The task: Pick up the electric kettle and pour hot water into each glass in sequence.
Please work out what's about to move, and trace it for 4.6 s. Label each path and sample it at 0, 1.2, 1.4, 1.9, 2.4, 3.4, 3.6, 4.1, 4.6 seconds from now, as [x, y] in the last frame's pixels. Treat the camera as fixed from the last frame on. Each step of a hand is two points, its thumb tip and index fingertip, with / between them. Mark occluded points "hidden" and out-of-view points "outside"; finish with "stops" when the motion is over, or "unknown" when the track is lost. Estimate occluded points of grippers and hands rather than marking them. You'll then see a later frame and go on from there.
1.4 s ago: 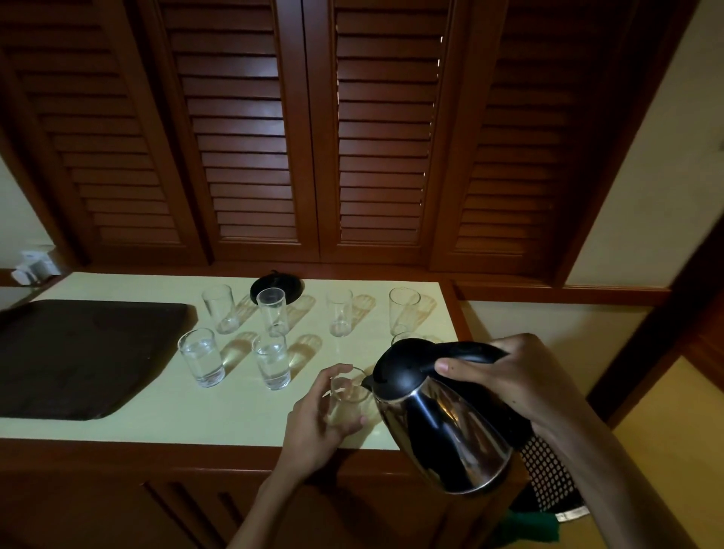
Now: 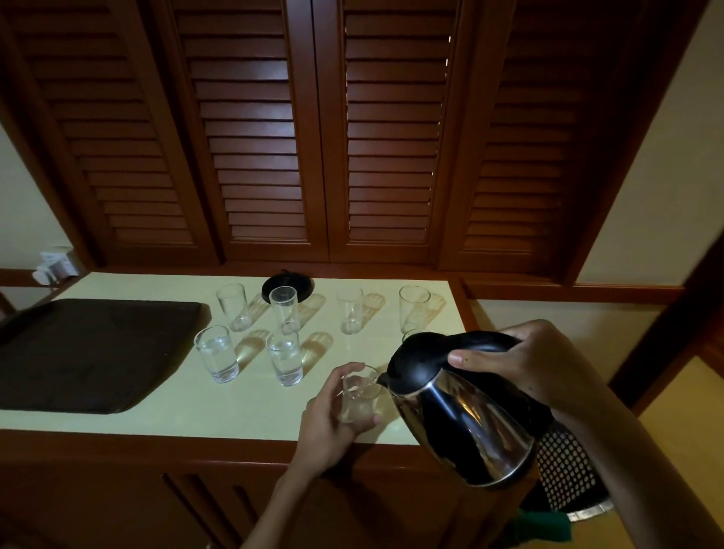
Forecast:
steel and black electric kettle: [462, 410] [464, 409] [465, 408] [466, 410] [462, 411] [501, 418] [519, 420] [531, 421] [525, 417]
clear drinking glass: [360, 395] [363, 395] [365, 395] [364, 394] [356, 374] [354, 361] stops
clear drinking glass: [409, 334] [409, 334] [409, 334] [409, 334] [409, 334] [409, 334] [409, 334] [430, 357] [428, 367]
left hand: [379, 423]/[361, 371] [383, 423]/[364, 369] [383, 422]/[364, 370] [385, 422]/[364, 371] [376, 398]/[354, 356] [379, 431]/[339, 385] [414, 424]/[394, 384] [442, 380]/[408, 330] [433, 389]/[411, 340]
right hand: [465, 364]/[472, 358] [459, 365]/[481, 373] [458, 364]/[480, 373] [467, 368]/[484, 378] [482, 369]/[494, 377] [528, 376]/[534, 384] [550, 376]/[555, 386] [559, 374]/[567, 386] [554, 376]/[554, 381]

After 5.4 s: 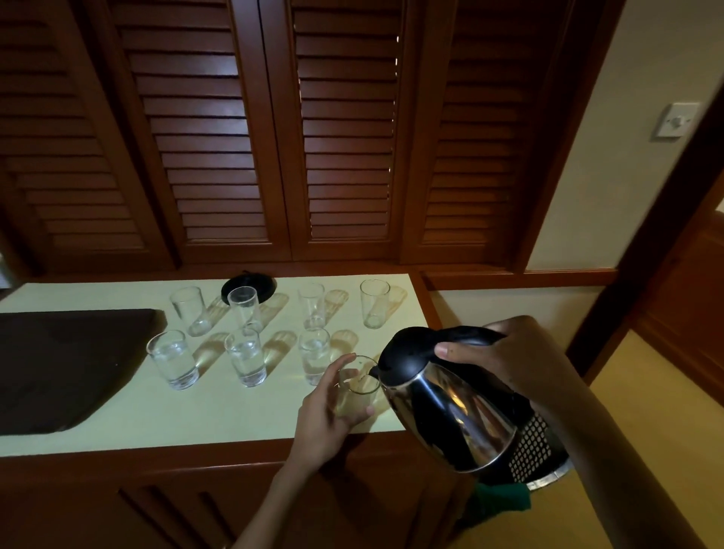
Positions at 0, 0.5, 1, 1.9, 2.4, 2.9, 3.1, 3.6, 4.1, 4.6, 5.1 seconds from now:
steel and black electric kettle: [449, 401] [453, 397] [458, 396] [457, 399] [460, 399] [461, 399] [461, 399] [461, 399] [467, 382] [463, 374] [462, 372]
clear drinking glass: [356, 386] [358, 390] [359, 392] [356, 394] [359, 395] [359, 397] [360, 397] [365, 388] [381, 353] [384, 347] [380, 337]
left hand: [374, 409]/[354, 358] [372, 412]/[353, 359] [373, 415]/[355, 362] [374, 418]/[354, 363] [375, 420]/[356, 366] [376, 422]/[356, 366] [374, 422]/[357, 365] [379, 415]/[363, 360] [391, 382]/[373, 337] [394, 379]/[375, 327] [386, 308]/[352, 261]
right hand: [435, 351]/[463, 362] [442, 345]/[463, 352] [447, 351]/[460, 346] [440, 348]/[461, 351] [445, 351]/[466, 355] [446, 353]/[465, 349] [439, 344]/[471, 350] [446, 346]/[475, 361] [478, 341]/[489, 346] [479, 332]/[485, 339] [475, 329]/[487, 337]

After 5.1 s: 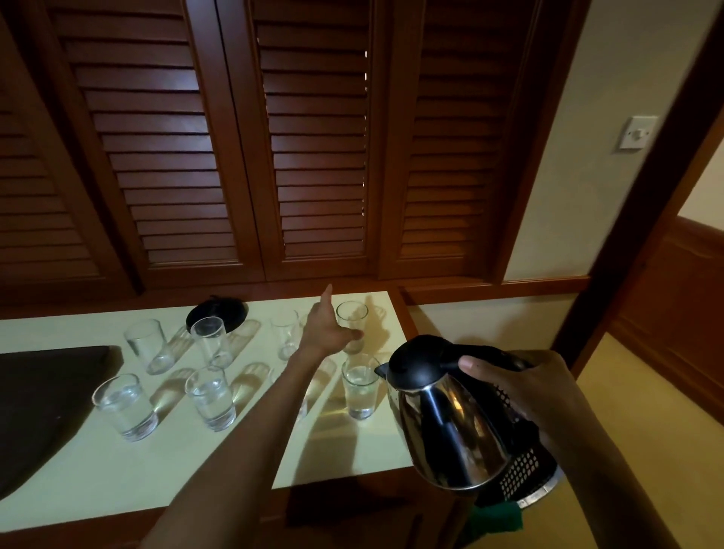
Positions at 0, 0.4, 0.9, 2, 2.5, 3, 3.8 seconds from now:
steel and black electric kettle: [447, 413] [448, 409] [448, 405] [402, 474] [379, 489] [385, 481] [401, 476]
clear drinking glass: [353, 326] [352, 325] [354, 322] [274, 415] [275, 458] [280, 465] [289, 468]
left hand: [364, 335]/[326, 286] [371, 337]/[336, 315] [369, 327]/[354, 313] [300, 452]/[280, 391] [298, 494]/[281, 430] [307, 503]/[287, 433] [311, 506]/[293, 438]
right hand: [459, 365]/[472, 372] [463, 366]/[465, 370] [467, 360]/[466, 363] [435, 413]/[438, 422] [381, 437]/[402, 432] [364, 433]/[401, 430] [369, 429]/[409, 420]

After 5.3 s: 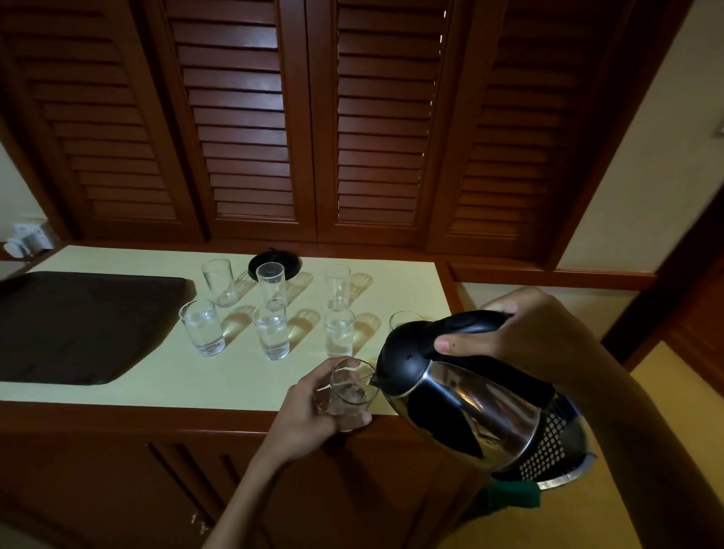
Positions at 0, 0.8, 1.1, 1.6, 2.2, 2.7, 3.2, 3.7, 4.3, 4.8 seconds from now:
steel and black electric kettle: [462, 394] [462, 392] [462, 392] [472, 394] [505, 393] [533, 366] [516, 349] [517, 344] [469, 347] [467, 339]
clear drinking glass: [351, 393] [350, 391] [351, 392] [360, 392] [379, 381] [400, 266] [403, 280] stops
left hand: [369, 423]/[358, 367] [368, 419]/[357, 363] [370, 420]/[357, 364] [377, 421]/[366, 367] [396, 406]/[384, 354] [419, 277]/[399, 247] [419, 291]/[401, 268] [416, 299]/[398, 260] [355, 289]/[317, 265] [352, 294]/[334, 280]
right hand: [440, 347]/[472, 353] [436, 345]/[470, 352] [438, 344]/[475, 354] [458, 343]/[479, 349] [514, 334]/[517, 344] [557, 311]/[586, 335] [541, 301]/[542, 314] [544, 302]/[562, 320] [500, 299]/[501, 316] [495, 290]/[500, 311]

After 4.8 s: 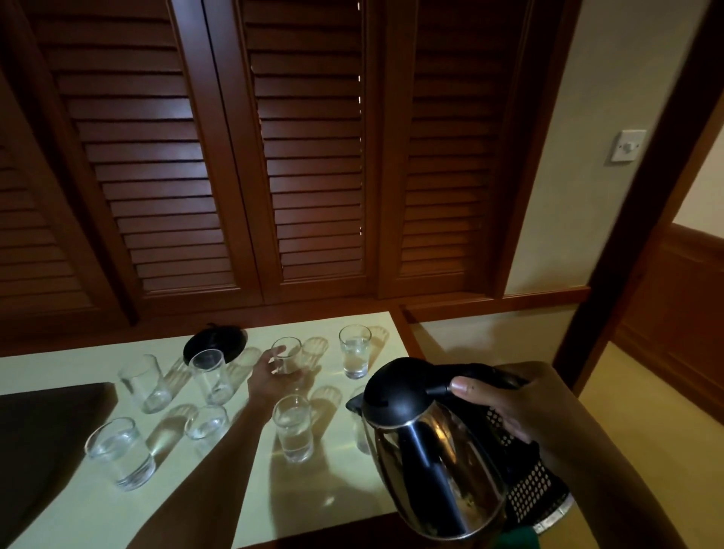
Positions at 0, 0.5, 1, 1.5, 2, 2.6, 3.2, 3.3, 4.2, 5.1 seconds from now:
steel and black electric kettle: [434, 448] [433, 460] [411, 503] [388, 523] [388, 527] [399, 522] [406, 525] [406, 524] [415, 524] [428, 518]
clear drinking glass: [287, 362] [283, 335] [256, 433] [250, 511] [266, 525] [280, 532] [284, 537] [285, 538] [286, 539] [298, 541]
left hand: [305, 370]/[283, 355] [307, 345]/[284, 316] [284, 456]/[258, 395] [282, 542]/[257, 470] [296, 548]/[273, 479] outside/[288, 481] outside/[293, 484] outside/[293, 485] [319, 548]/[295, 483] outside/[305, 484]
right hand: [454, 384]/[464, 405] [451, 392]/[461, 413] [443, 448]/[447, 434] [402, 461]/[431, 455] [366, 480]/[394, 460] [353, 487]/[390, 451] [352, 498]/[387, 453] [352, 498]/[386, 456] [362, 514]/[393, 456] [381, 505]/[403, 450]

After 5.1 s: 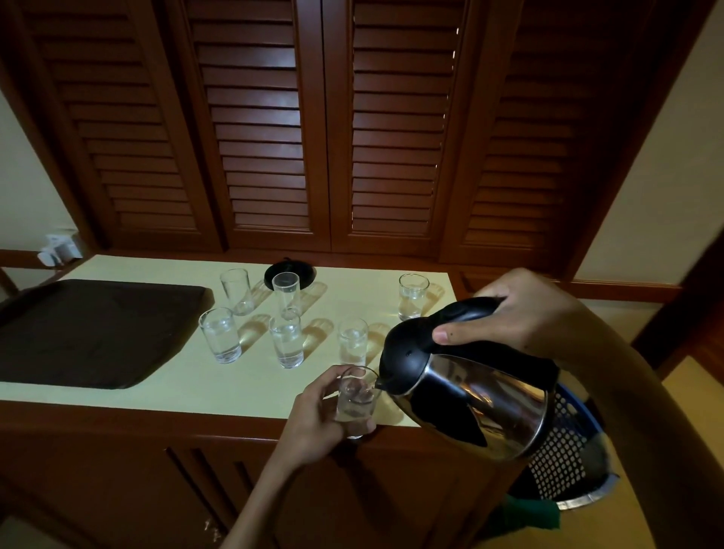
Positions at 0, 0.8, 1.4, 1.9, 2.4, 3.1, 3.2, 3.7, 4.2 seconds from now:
steel and black electric kettle: [469, 380] [477, 384] [493, 366] [487, 346] [475, 342] [415, 333] [404, 332] [383, 330] [386, 329]
clear drinking glass: [356, 401] [365, 394] [374, 276] [367, 280] [364, 288] [349, 285] stops
clear drinking glass: [287, 294] [287, 294] [287, 294] [287, 294] [287, 294] [287, 294] [289, 292] [287, 292] [297, 271]
left hand: [372, 431]/[360, 379] [380, 424]/[366, 373] [382, 302]/[365, 264] [377, 299]/[361, 276] [376, 300]/[360, 289] [304, 296]/[276, 267] [309, 301]/[275, 280] [302, 304]/[286, 287] [311, 284]/[304, 260]
right hand: [438, 346]/[454, 344] [471, 337]/[489, 345] [534, 310]/[533, 329] [518, 293]/[532, 323] [513, 291]/[531, 315] [450, 283]/[458, 304] [438, 281]/[449, 306] [402, 275]/[435, 302] [409, 272]/[441, 304]

